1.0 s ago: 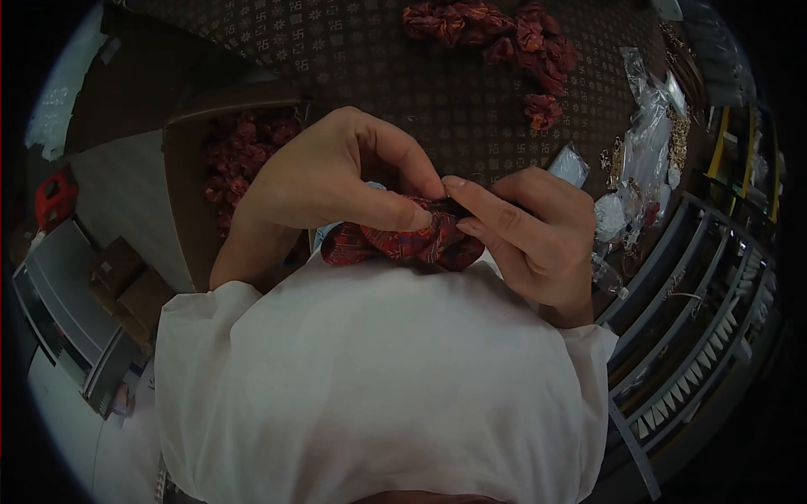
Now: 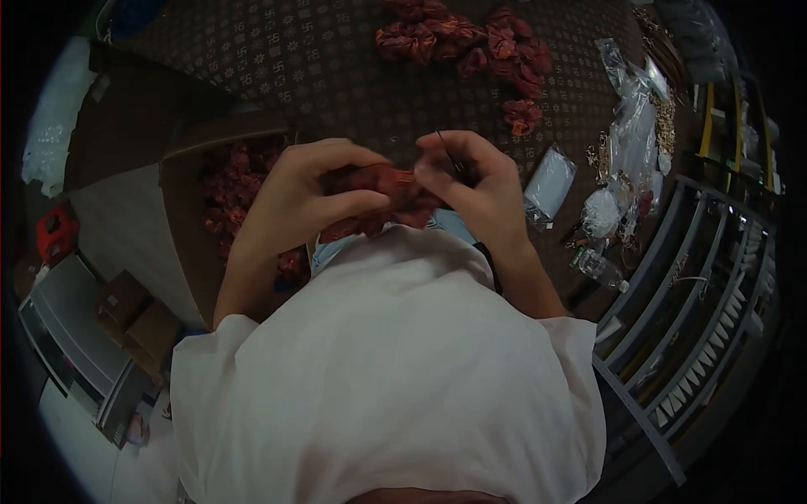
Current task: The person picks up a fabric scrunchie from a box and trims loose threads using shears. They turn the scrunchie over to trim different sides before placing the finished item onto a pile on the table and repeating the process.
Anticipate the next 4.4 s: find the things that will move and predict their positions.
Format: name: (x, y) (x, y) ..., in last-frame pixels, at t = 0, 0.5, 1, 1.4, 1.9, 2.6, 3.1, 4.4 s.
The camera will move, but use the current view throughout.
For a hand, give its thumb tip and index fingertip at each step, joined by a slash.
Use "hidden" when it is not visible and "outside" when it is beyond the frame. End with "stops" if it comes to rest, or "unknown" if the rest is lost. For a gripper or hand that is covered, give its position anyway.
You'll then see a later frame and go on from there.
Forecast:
red patterned fabric scrunchie: (522, 117) (523, 115) (389, 153) (352, 177) (294, 176) (494, 210) (593, 227) (582, 229)
small black thread shears: (456, 161) (445, 165) (435, 168) (392, 148) (385, 136) (547, 192) (614, 212) (601, 216)
left hand: (369, 183)/(374, 169) (306, 194)/(293, 176) (401, 178)/(385, 136) (348, 179)/(348, 150) (263, 158)/(272, 141) (429, 190)/(440, 174) (539, 225)/(555, 238) (543, 194)/(538, 183)
right hand: (426, 170)/(428, 144) (513, 123)/(530, 120) (416, 181)/(414, 166) (360, 166)/(361, 140) (341, 180)/(342, 136) (495, 229)/(514, 172) (589, 221)/(590, 216) (579, 225)/(578, 208)

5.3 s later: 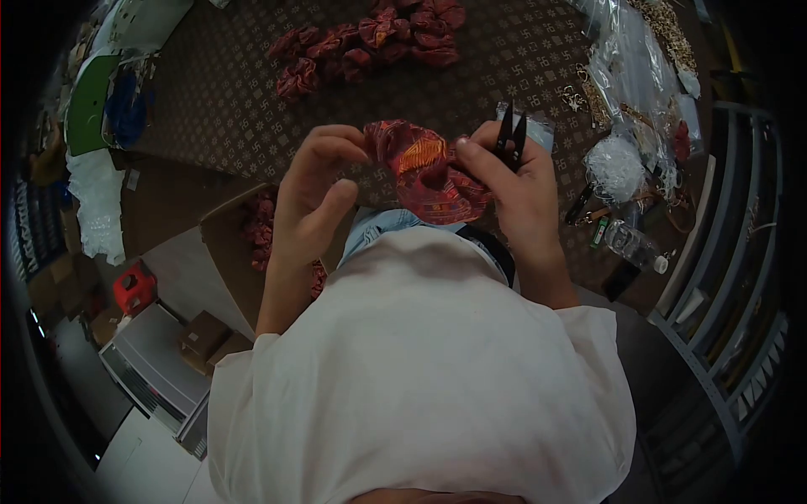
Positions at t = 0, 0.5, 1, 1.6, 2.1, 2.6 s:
red patterned fabric scrunchie: (426, 171) (419, 205) (418, 216) (413, 211) (415, 176) (428, 159)
small black thread shears: (509, 142) (510, 140) (503, 167) (521, 196) (482, 169) (516, 160)
left hand: (376, 208)/(368, 163) (401, 187)/(399, 174) (390, 196)/(372, 186) (391, 208)/(364, 203) (401, 186)/(397, 160) (408, 180)/(402, 157)
right hand: (462, 145)/(465, 156) (471, 139)/(464, 153) (446, 206)/(452, 187) (448, 206)/(462, 198) (438, 186)/(443, 168) (457, 175)/(462, 157)

